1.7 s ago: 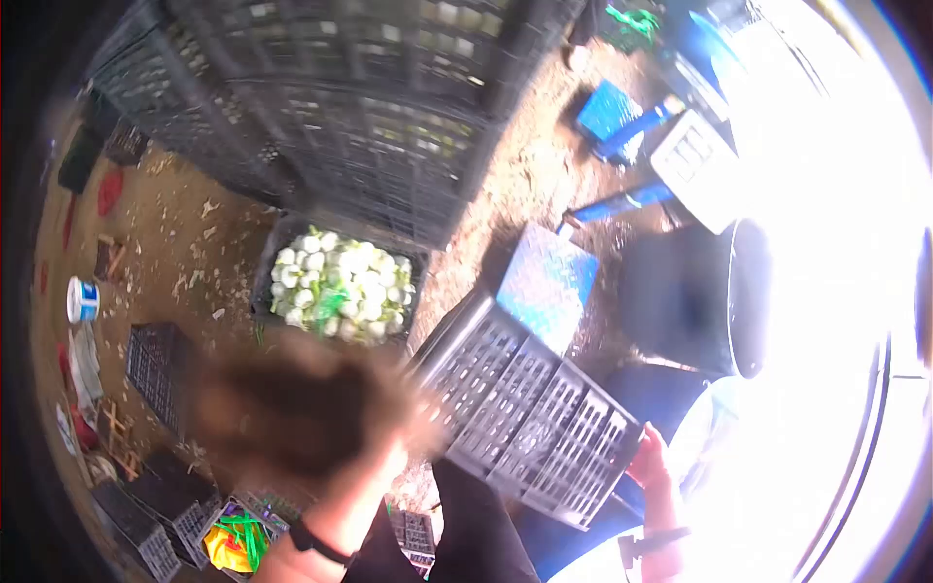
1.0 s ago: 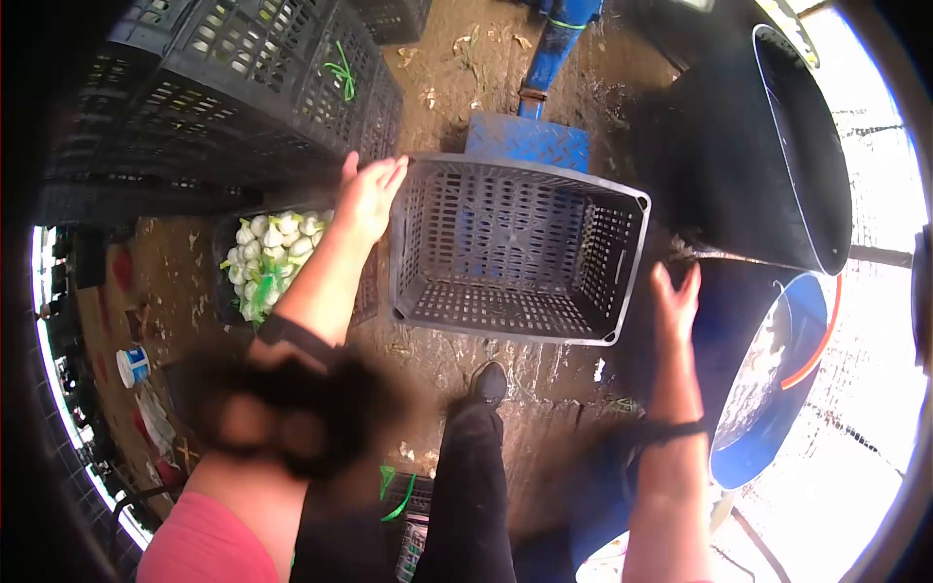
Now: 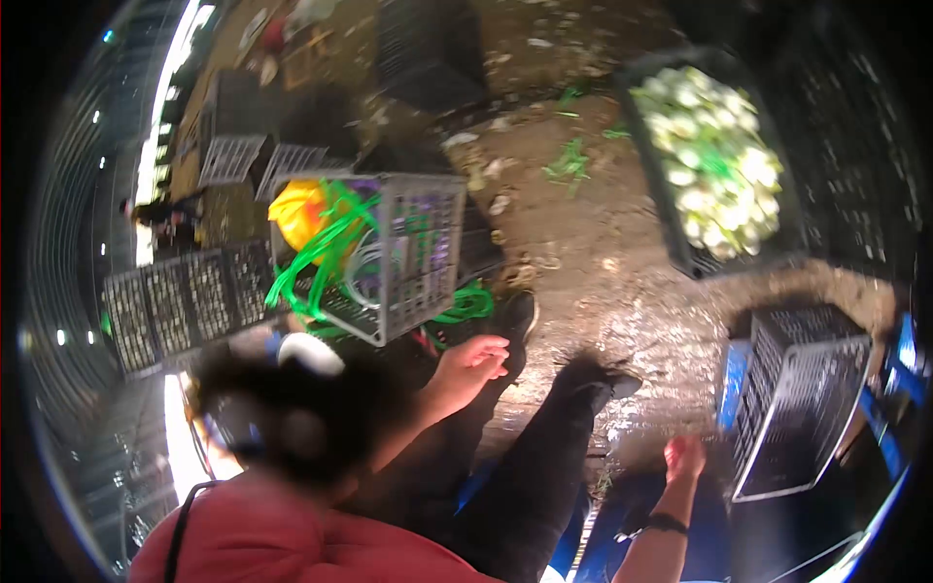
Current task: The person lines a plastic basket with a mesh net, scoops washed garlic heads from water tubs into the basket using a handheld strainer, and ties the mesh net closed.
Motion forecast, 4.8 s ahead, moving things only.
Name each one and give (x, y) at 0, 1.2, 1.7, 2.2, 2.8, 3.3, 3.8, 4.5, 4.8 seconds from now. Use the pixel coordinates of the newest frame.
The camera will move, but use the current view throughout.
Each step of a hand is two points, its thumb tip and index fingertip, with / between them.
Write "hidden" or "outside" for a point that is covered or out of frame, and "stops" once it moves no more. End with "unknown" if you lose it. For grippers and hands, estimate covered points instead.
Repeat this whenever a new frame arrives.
green mesh net: hidden (468, 295) (602, 285) (750, 487) (784, 559) (807, 512) (834, 470) (820, 478) (827, 468)
left hand: (498, 359)/(503, 343) (405, 308)/(393, 276) (397, 305)/(393, 280) (619, 411)/(632, 390) (815, 516)/(827, 497) (809, 475)/(831, 465) (823, 489)/(823, 487) (843, 429)/(842, 425) (843, 442)/(840, 439)
right hand: (701, 432)/(690, 437) (470, 296)/(478, 290) (684, 370)/(674, 379) (712, 562)/(685, 547) outside (813, 525)/(815, 517) (816, 477)/(816, 476) (801, 516)/(804, 513) (823, 484)/(823, 481)

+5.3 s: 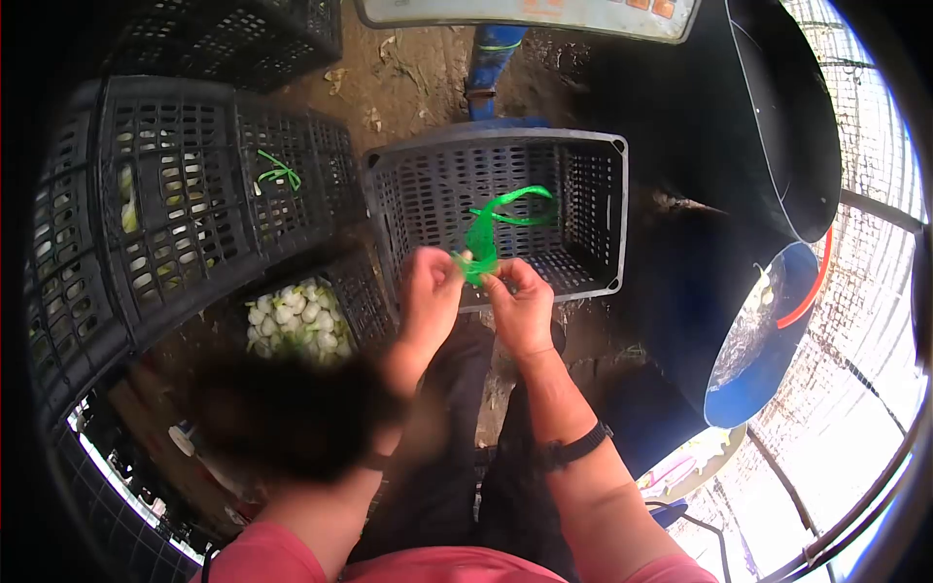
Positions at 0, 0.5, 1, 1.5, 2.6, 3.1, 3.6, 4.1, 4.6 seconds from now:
green mesh net: (484, 240) (502, 230) (483, 246) (472, 254) (472, 267) (494, 257) (517, 235) (528, 222) (493, 211)
left hand: (463, 261)/(450, 259) (448, 271)/(451, 286) (497, 286)/(489, 291) (414, 259)/(422, 266) (345, 239)/(353, 268) (362, 239)/(372, 264) (379, 227)/(376, 229) (416, 258)/(408, 230) (329, 210)/(341, 221)
right hand: (485, 280)/(491, 277) (507, 274)/(508, 282) (491, 288)/(497, 279) (551, 264)/(550, 267) (640, 224)/(628, 230) (621, 251)/(612, 247) (671, 196)/(649, 195) (661, 177)/(646, 155) (644, 196)/(633, 167)

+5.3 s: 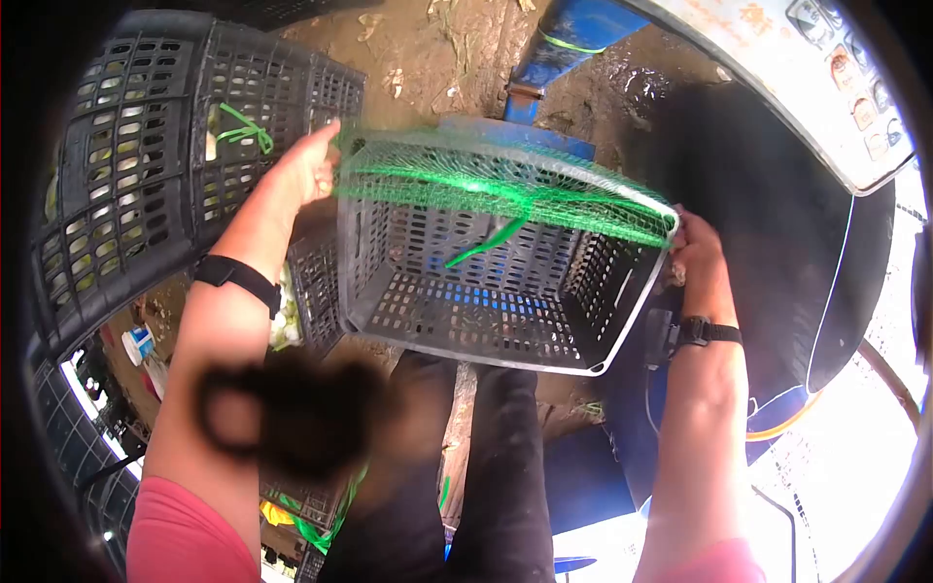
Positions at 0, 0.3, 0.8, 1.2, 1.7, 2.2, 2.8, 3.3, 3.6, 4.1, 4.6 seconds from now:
dark grey plastic crate: (499, 251) (499, 251) (493, 241) (493, 298) (493, 298) (493, 298) (493, 298) (493, 298) (493, 298) (510, 263) (524, 278)
green mesh net: (510, 192) (505, 219) (511, 187) (521, 212) (528, 211) (507, 280) (479, 253) (506, 289) (509, 273) (511, 218) (529, 269)
left hand: (336, 122)/(333, 156) (314, 190)/(310, 223) (309, 182)/(315, 192) (313, 216)/(333, 221) (358, 185)/(395, 191) (307, 247)/(315, 259) (262, 216)/(281, 200) (338, 323)/(343, 331) (340, 288)/(347, 297) (341, 296)/(347, 289) (343, 313)/(373, 321)
right hand: (673, 206)/(667, 210) (670, 261)/(656, 262) (684, 232)/(675, 209) (699, 263)/(690, 258) (696, 303)/(683, 307) (669, 337)/(658, 341) (687, 282)/(687, 281) (649, 331)/(648, 335) (665, 316)/(653, 321) (709, 184)/(698, 174) (669, 344)/(653, 345)

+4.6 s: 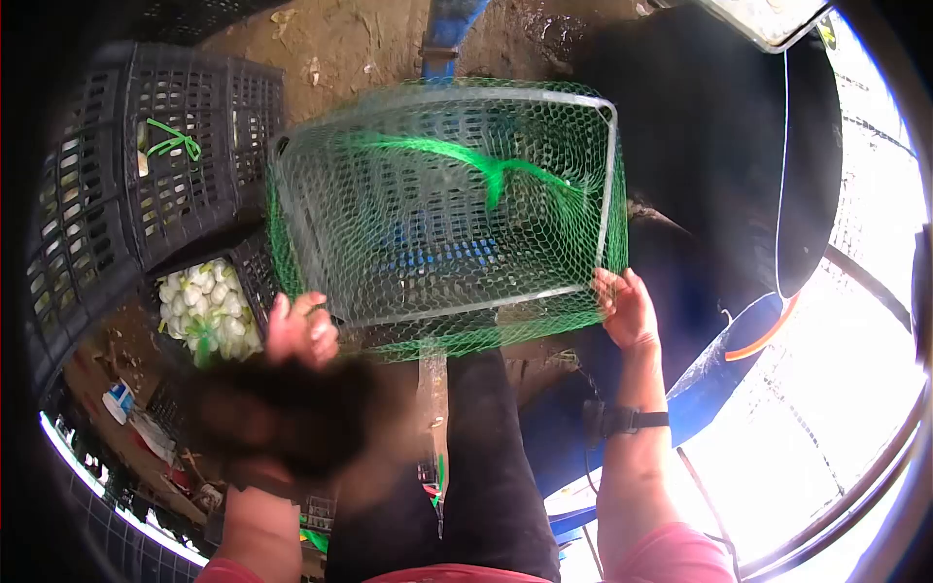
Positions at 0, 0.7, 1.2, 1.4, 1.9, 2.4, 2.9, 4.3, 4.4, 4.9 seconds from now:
dark grey plastic crate: (449, 207) (436, 238) (452, 221) (492, 214) stops
green mesh net: (459, 207) (446, 234) (457, 218) (488, 221) stops
pink handheld strainer: hidden hidden hidden hidden (628, 491) (606, 483) (713, 446) (721, 373) (713, 377) (669, 371)
large bunch of garlic heads: hidden hidden hidden hidden (693, 311) (693, 311) (693, 311) (718, 364) (708, 370) (637, 342)
left hand: (289, 295)/(319, 297) (315, 318)/(327, 316) (300, 310)/(306, 287) (291, 268)/(288, 253) (253, 225)/(243, 201) (701, 348)/(703, 321) (687, 347)/(701, 327) (686, 349)/(705, 325) unknown
right hand: (625, 267)/(608, 271) (594, 307)/(585, 301) (576, 269)/(571, 269) (575, 305)/(571, 297) (581, 455)/(578, 451) (586, 490)/(575, 483) (682, 466)/(683, 458) (707, 395)/(704, 392) (703, 398)/(704, 392) (654, 368)/(648, 371)

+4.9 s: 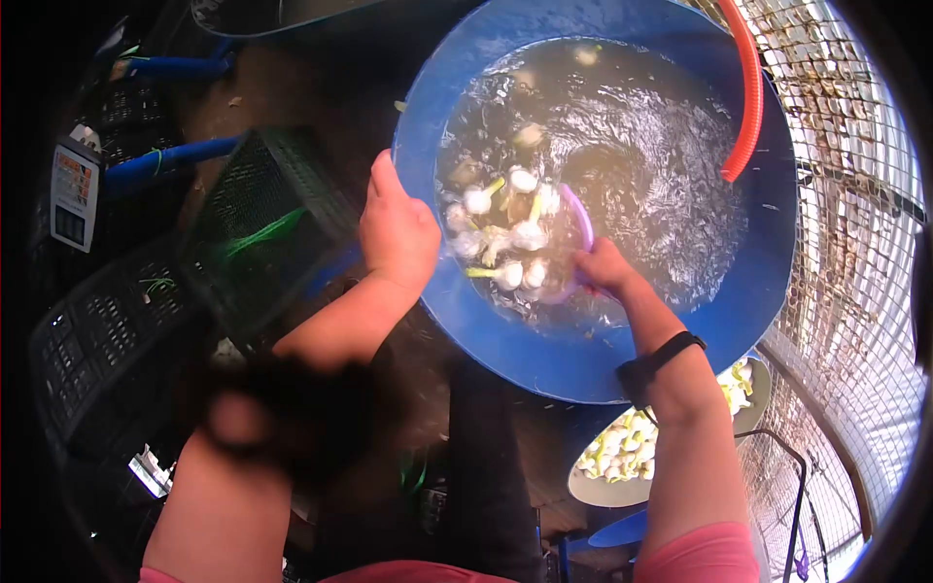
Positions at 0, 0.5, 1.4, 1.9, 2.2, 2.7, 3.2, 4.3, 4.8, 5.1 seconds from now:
pink handheld strainer: (551, 245) (511, 174) (580, 323) (562, 371) (537, 368) (539, 355) (498, 321) (414, 207) (720, 241) (701, 266)
large bunch of garlic heads: (507, 233) (507, 142) (587, 235) (585, 265) (593, 260) (587, 256) (583, 256) (283, 233) stops
left hand: (411, 199)/(391, 152) (410, 200)/(388, 155) (497, 274)/(510, 225) (574, 326)/(597, 313) (542, 309)/(555, 304) (501, 321)/(512, 314) (367, 390)/(379, 362) (351, 177)/(349, 149) (427, 143)/(406, 89) (428, 142)/(406, 88)
right hand: (578, 256)/(579, 265) (551, 210)/(547, 218) (583, 365)/(571, 376) (559, 398)/(546, 405) (551, 400)/(538, 406) (543, 386)/(530, 390) (522, 399)/(512, 397) (488, 317)/(464, 318) (698, 249)/(690, 257) (683, 271)/(673, 272)

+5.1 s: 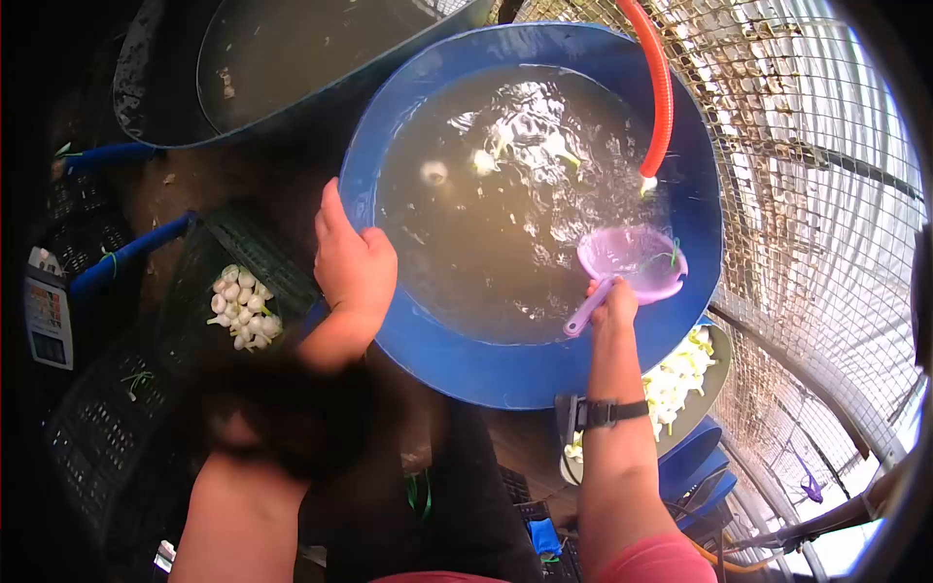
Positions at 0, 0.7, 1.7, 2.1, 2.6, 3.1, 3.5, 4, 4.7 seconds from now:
pink handheld strainer: (633, 265) (583, 133) (457, 226) (449, 228) (507, 290) (244, 323) (221, 283) (613, 227) (551, 202)
small bunch of garlic heads: (503, 150) (503, 150) (448, 212) (433, 206) (510, 240) (325, 216) (246, 315) stops
left hand: (364, 228)/(333, 180) (369, 230)/(335, 180) (365, 232)/(333, 185) (365, 226)/(334, 182) (348, 322)/(344, 302) (279, 409)/(277, 396) (284, 395)/(283, 381) (360, 234)/(333, 201) (358, 236)/(337, 201)
right hand: (618, 270)/(609, 272) (563, 168)/(584, 163) (474, 246)/(473, 242) (498, 275)/(494, 266) (541, 362)/(540, 362) (298, 398)/(296, 362) (268, 357)/(273, 325) (612, 296)/(661, 265) (541, 234)/(554, 221)

